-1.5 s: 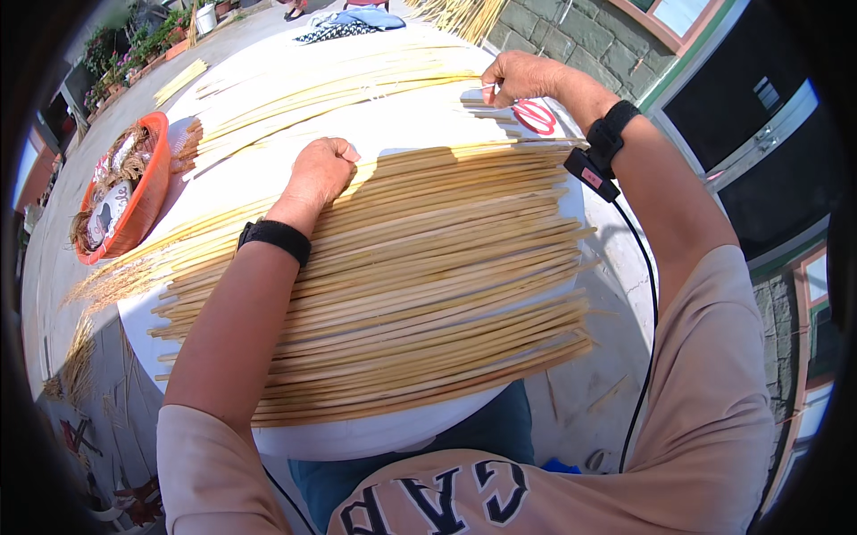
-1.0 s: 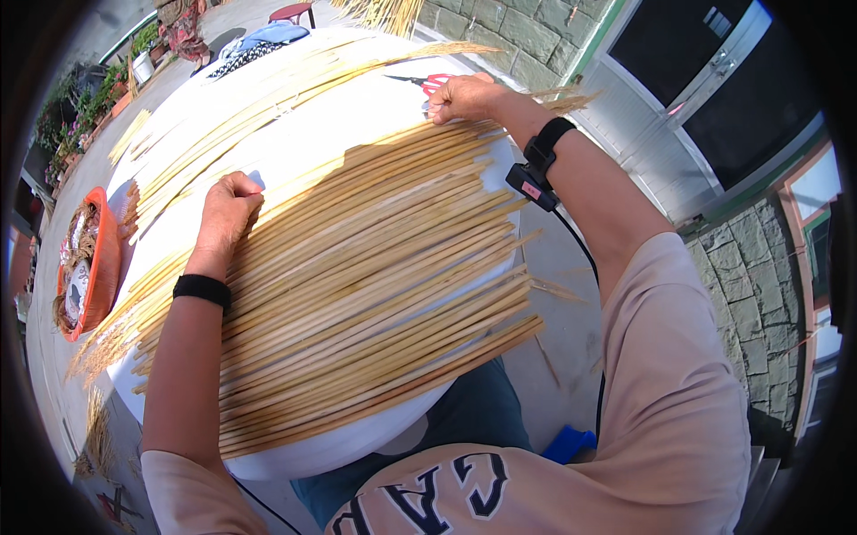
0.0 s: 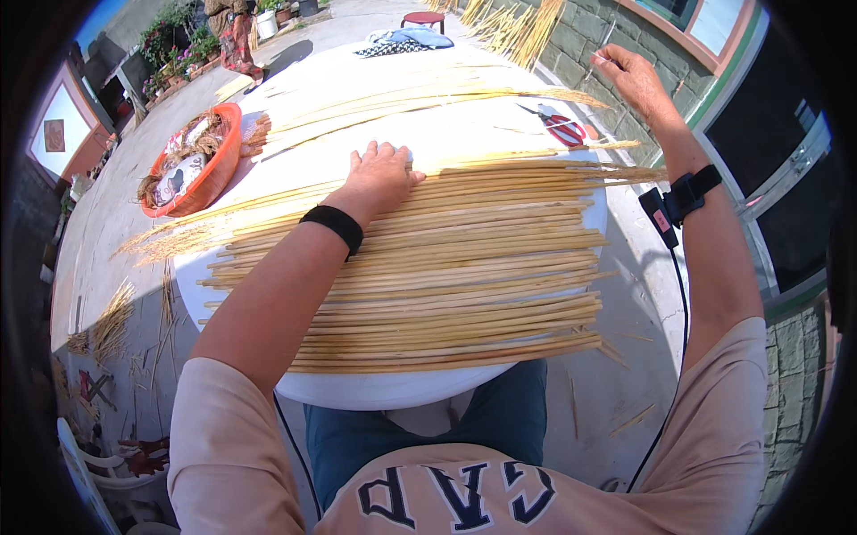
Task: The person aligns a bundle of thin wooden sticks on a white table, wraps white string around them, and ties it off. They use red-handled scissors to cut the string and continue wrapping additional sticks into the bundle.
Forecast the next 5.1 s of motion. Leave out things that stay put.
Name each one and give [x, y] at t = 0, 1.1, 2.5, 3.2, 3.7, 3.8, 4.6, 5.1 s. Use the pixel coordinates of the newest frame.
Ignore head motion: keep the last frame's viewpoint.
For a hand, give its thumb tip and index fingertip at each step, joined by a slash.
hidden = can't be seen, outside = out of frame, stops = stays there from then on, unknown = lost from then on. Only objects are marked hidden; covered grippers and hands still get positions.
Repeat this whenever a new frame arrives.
white string: hidden hidden [429, 154] [521, 165] [520, 156] stops
left hand: [420, 173]/[402, 152] [400, 193]/[367, 167] [396, 202]/[372, 173] [387, 206]/[364, 171] [398, 164]/[396, 161] [401, 164]/[402, 162] [397, 164]/[403, 158] [396, 160]/[395, 147]
right hand: [596, 58]/[598, 60] [448, 172]/[450, 165] [425, 162]/[426, 156] [412, 143]/[422, 141] [411, 138]/[419, 132] [413, 138]/[420, 131] [424, 151]/[427, 142] [436, 167]/[442, 161]

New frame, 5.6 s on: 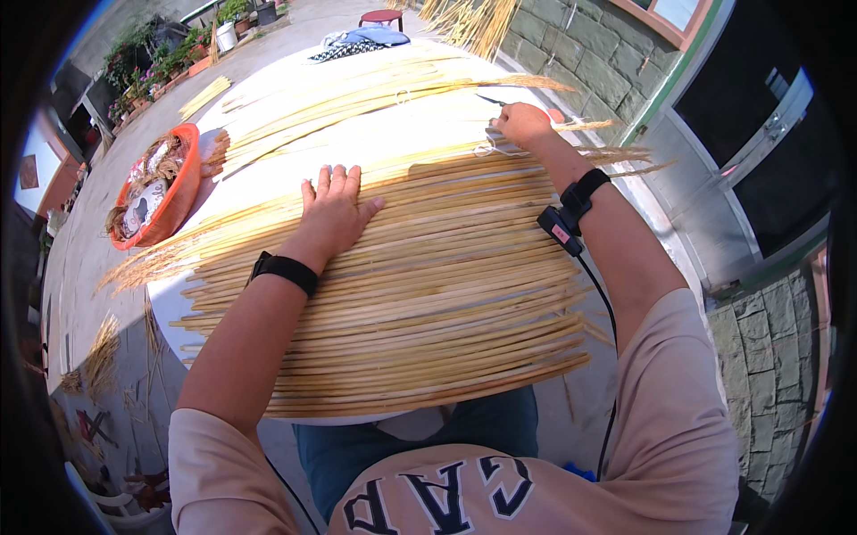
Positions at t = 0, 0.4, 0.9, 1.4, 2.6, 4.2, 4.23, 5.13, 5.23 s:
white string: [497, 140] [485, 136] [461, 93] hidden [509, 181] [618, 364] [570, 349] [443, 284] [441, 281]
left hand: [379, 201]/[353, 168] [383, 202]/[356, 170] [385, 202]/[358, 168] [387, 199]/[358, 167] [338, 297]/[308, 246] [375, 157]/[366, 170] [373, 157]/[363, 169] [349, 157]/[350, 165] [348, 157]/[348, 164]
right hand: [497, 124]/[506, 122] [489, 114]/[496, 113] [449, 26]/[458, 28] [408, 158]/[412, 158] [510, 44]/[510, 51] unknown

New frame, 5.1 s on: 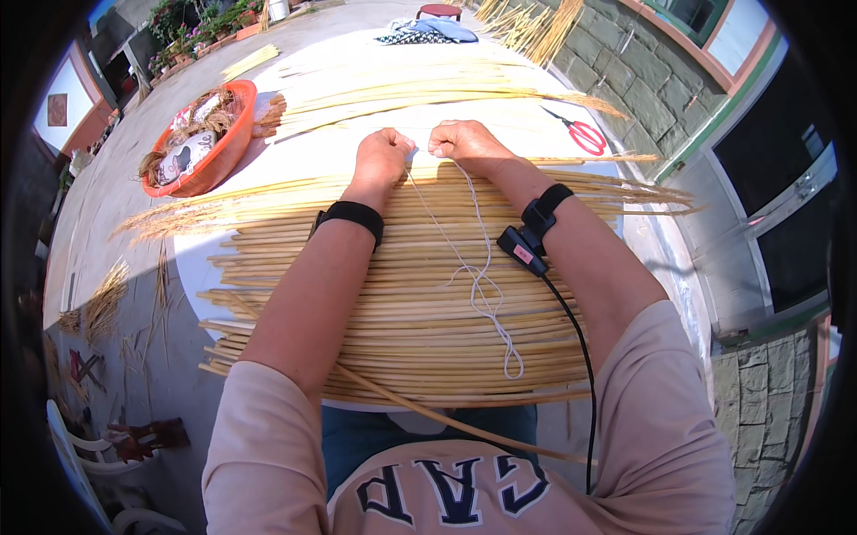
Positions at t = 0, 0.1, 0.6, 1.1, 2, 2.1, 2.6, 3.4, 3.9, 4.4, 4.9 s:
white string: [483, 284] [482, 280] [482, 280] [464, 223] [524, 178] [504, 174] [516, 171] [587, 181] [588, 198] [587, 197] [604, 175]
left hand: [410, 143]/[410, 151] [409, 143]/[408, 150] [416, 152]/[410, 155] [414, 155]/[408, 159] [437, 161]/[433, 162] [435, 158]/[430, 161] [430, 156]/[431, 163] [426, 156]/[419, 160] [426, 159]/[418, 159] [434, 163]/[443, 157] [443, 163]/[440, 164]
right hand: [433, 150]/[432, 147] [433, 148]/[430, 146] [423, 143]/[418, 145] [631, 44]/[621, 46] [521, 111]/[525, 119] [477, 144]/[481, 146] [497, 143]/[502, 142] [624, 132]/[620, 138] [628, 162]/[623, 167] [619, 159]/[614, 163] [621, 112]/[613, 121]

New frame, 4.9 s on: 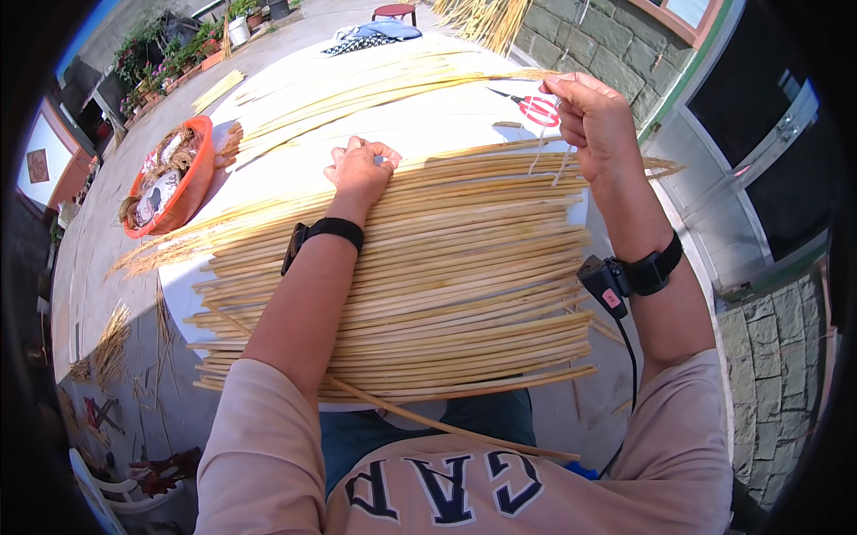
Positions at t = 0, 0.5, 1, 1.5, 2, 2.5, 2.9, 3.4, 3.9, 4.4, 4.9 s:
white string: [546, 144] [495, 135] [495, 138] [535, 135] [533, 112] [444, 198] [439, 235] [437, 237] [437, 236] [413, 188] [581, 132]
left hand: [396, 162]/[394, 164] [397, 161]/[399, 160] [394, 159]/[390, 164] [390, 160]/[388, 162] [385, 158]/[388, 162] [396, 162]/[387, 171] [380, 153]/[381, 159] [373, 149]/[370, 153] [377, 158]/[371, 161] [374, 163]/[375, 163] [370, 158]/[369, 159]
right hand: [552, 76]/[547, 87] [488, 30]/[486, 40] [494, 12]/[492, 21] [551, 20]/[547, 27] [543, 14]/[538, 21] [429, 148]/[433, 153] [437, 115]/[449, 119] [395, 155]/[397, 153] [388, 148]/[385, 147] [585, 50]/[574, 52] [787, 134]/[778, 128]

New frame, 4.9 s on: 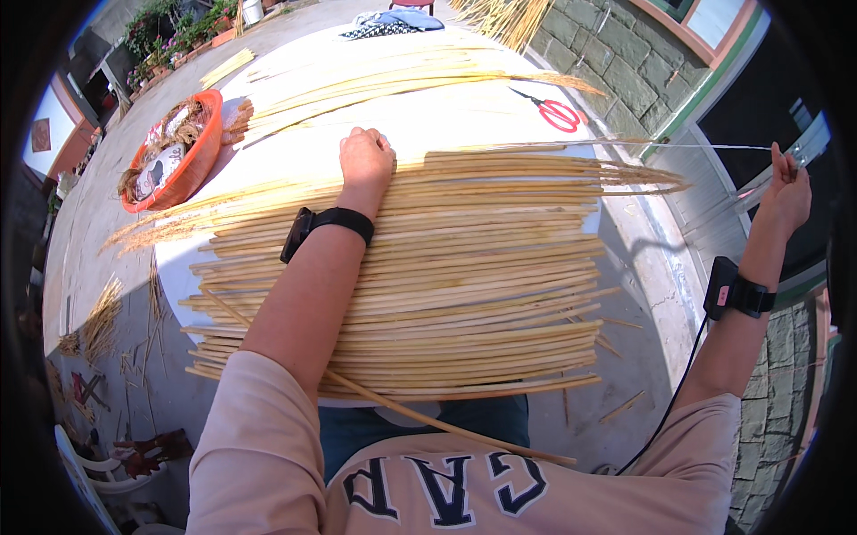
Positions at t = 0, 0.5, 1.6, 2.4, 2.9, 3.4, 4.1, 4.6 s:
white string: [603, 142] [532, 186] [560, 199] hidden hidden hidden hidden hidden
left hand: [383, 147]/[383, 148] [401, 149]/[403, 151] [404, 146]/[390, 144] [399, 146]/[400, 150] stops
right hand: [799, 167]/[790, 160] [505, 102]/[511, 112] [427, 129]/[430, 130] [459, 106]/[461, 116] [472, 92]/[471, 101] [459, 79]/[459, 84] [461, 71]/[461, 77] [465, 66]/[463, 72]

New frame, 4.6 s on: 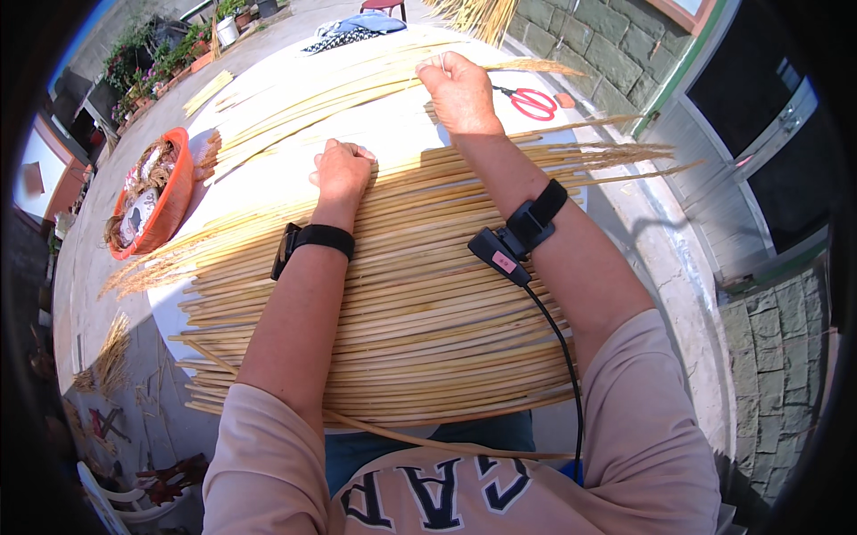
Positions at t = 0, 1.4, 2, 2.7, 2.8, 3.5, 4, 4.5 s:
red-handled scissors: [522, 99] [533, 80] [408, 148] [399, 157] [401, 154] [401, 156] [405, 156] [435, 157]
white string: hidden [468, 218] [442, 215] [438, 215] [438, 214] [437, 214] [438, 214] [445, 213]
left hand: [372, 159]/[369, 162] [356, 143]/[359, 149] [364, 140]/[365, 141] [371, 143]/[371, 146] [370, 142]/[370, 144] [377, 153]/[379, 156] [375, 159]/[376, 161] [374, 160]/[375, 160]
right hand: [419, 67]/[419, 73] [549, 85]/[544, 74] [411, 170]/[438, 132] [394, 178]/[429, 146] [392, 172]/[428, 141] [391, 169]/[431, 157] [399, 172]/[437, 160] [406, 150]/[450, 184]

